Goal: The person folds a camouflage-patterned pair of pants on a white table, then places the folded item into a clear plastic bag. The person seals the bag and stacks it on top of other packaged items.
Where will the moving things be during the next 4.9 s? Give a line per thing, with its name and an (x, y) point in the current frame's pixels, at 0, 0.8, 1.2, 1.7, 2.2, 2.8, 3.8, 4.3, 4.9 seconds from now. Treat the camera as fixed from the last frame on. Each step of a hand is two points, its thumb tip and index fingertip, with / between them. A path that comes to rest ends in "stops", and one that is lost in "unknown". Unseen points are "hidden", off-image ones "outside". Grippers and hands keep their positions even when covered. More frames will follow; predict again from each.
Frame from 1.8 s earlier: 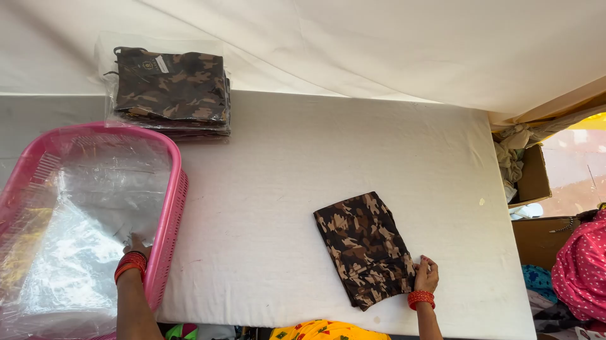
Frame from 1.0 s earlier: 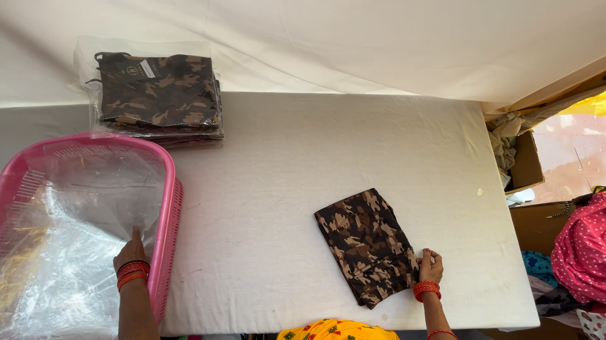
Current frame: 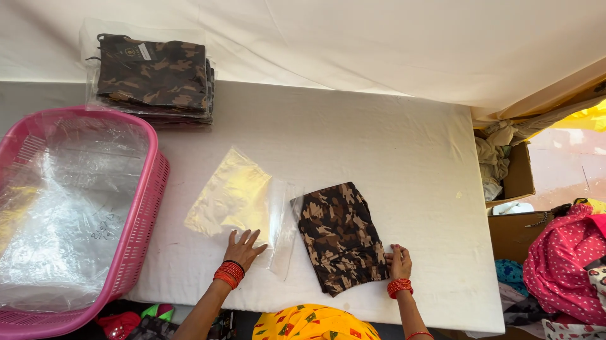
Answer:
brown camouflage pants: (340, 238) (339, 234) (337, 234) (332, 220) stops
clear plastic bag: (242, 208) (253, 208) (253, 208) (253, 208) (251, 206) (244, 203) (274, 219) (252, 199) (226, 228)
left hand: (251, 250)/(268, 242) (305, 274)/(295, 261) (329, 262)/(317, 258) (346, 273)/(328, 248) (299, 258)/(288, 235) (261, 229)/(266, 229) (279, 226)/(273, 217) (268, 225)/(267, 202) (278, 253)/(277, 250)
right hand: (396, 244)/(391, 246) (371, 259)/(377, 251) (365, 245)/(378, 237) (341, 250)/(351, 240) stops

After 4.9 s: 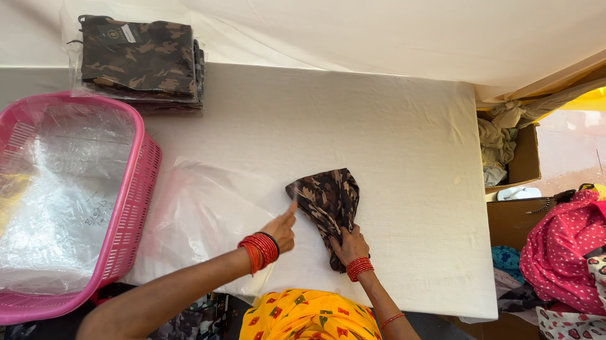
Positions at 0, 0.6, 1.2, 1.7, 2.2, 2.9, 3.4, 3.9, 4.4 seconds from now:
brown camouflage pants: (328, 208) (329, 209) (339, 212) (330, 223) (317, 242) (313, 247) (314, 245) (310, 236) (276, 208)
clear plastic bag: (213, 219) (236, 205) (235, 203) (242, 201) (244, 203) (235, 230) (238, 229) (257, 201) (260, 199)
left hand: (268, 242)/(266, 240) (289, 233)/(301, 230) (244, 246)/(254, 221) (280, 221)/(281, 211) (286, 219)/(284, 208) (291, 215)/(285, 207) (280, 238)/(276, 213) (305, 227)/(305, 215) (307, 224)/(308, 210)
right hand: (331, 240)/(343, 229) (341, 237)/(347, 231) (356, 240)/(361, 230) (353, 250)/(356, 240) (337, 269)/(338, 257) (344, 265)/(338, 256) (344, 264)/(336, 253) (336, 258)/(332, 246) (306, 239)/(302, 227)

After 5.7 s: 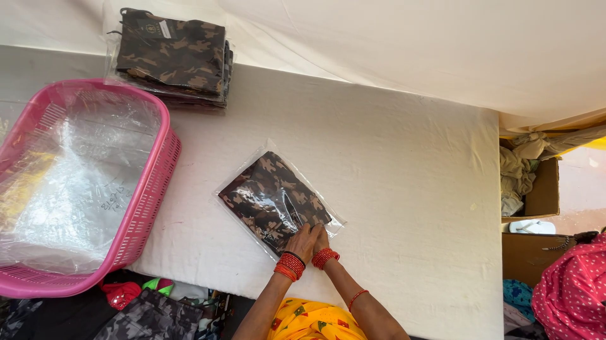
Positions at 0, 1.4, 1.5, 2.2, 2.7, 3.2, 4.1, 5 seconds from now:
brown camouflage pants: (274, 202) (287, 203) (286, 205) (289, 209) (286, 210) (288, 212) (292, 210) (303, 220)
clear plastic bag: (276, 202) (289, 210) (289, 212) (291, 216) (289, 217) (291, 218) (293, 212) (304, 220)
left hand: (308, 242)/(317, 224) (269, 263)/(257, 242) (270, 261)/(258, 243) (265, 270)/(266, 261) (263, 269)/(263, 261) (269, 274)/(265, 269) (259, 258)/(261, 254) (288, 269)/(300, 279)
right hand: (308, 228)/(306, 227) (338, 240)/(339, 241) (337, 241)/(338, 239) (343, 250)/(341, 249) (342, 254)/(343, 253) (340, 259)/(342, 256) (345, 247)/(341, 242) (341, 275)/(338, 262)

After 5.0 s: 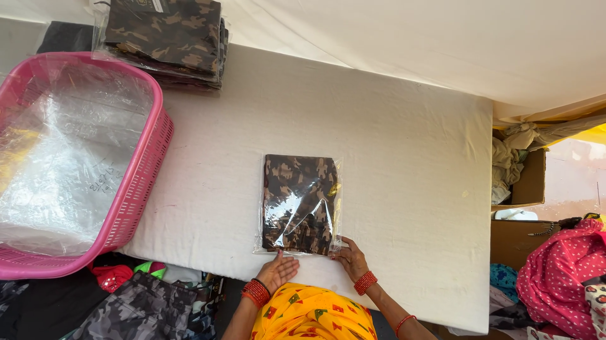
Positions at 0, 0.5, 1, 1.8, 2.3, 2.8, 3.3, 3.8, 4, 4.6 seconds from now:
brown camouflage pants: (299, 204) (311, 208) (303, 204) (303, 203) (307, 208) (314, 214) (317, 218) (236, 103) (195, 46) (182, 42)
clear plastic bag: (300, 204) (311, 209) (304, 207) (303, 206) (307, 212) (315, 217) (316, 219) (234, 104) (193, 48) (181, 42)
left hand: (284, 253)/(295, 262) (277, 239)/(284, 241) (249, 236)/(237, 230) (269, 226)/(254, 221) (262, 228)/(256, 225) (260, 228)/(257, 232) (267, 222)/(272, 221) (174, 95)/(178, 95) (115, 28)/(129, 37) (112, 24)/(107, 22)
right hand: (336, 257)/(333, 245) (314, 277)/(314, 271) (289, 273)/(285, 267) (348, 200)/(355, 185) (347, 193)/(349, 190) (356, 204)/(355, 204) (357, 206)/(358, 200) (289, 100)/(291, 92) (248, 48)/(251, 40) (226, 49)/(244, 41)

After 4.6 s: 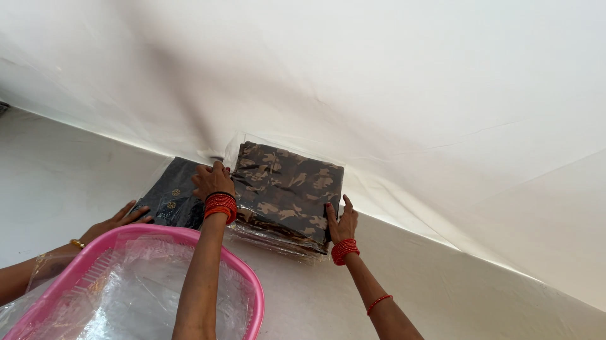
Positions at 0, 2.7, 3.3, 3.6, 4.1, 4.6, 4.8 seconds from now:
left hand: (224, 171)/(219, 169) outside outside outside outside outside unknown
right hand: (328, 205)/(346, 195) outside outside outside outside outside outside

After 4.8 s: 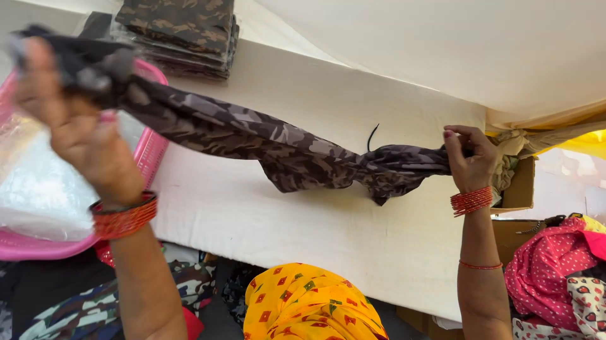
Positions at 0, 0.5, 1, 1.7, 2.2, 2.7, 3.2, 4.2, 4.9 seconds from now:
grey camouflage pants: (289, 151) (305, 173) (311, 171) (313, 162) (299, 184) (302, 185) (301, 180) (289, 166) (289, 189)
left hand: (123, 120)/(66, 80) (273, 205)/(274, 187) (311, 228)/(307, 197) (259, 154)/(261, 147) (307, 214)/(304, 187) (287, 197)/(288, 188) (289, 143)/(303, 141) (209, 145)/(207, 130) (218, 200)/(227, 189)
right hand: (448, 132)/(448, 128) (364, 164)/(366, 147) (354, 200)/(365, 172) (337, 183)/(339, 171) (344, 176)/(341, 179) (359, 214)/(368, 217) (338, 223)/(341, 188) (344, 207)/(345, 207) (325, 241)/(317, 239)

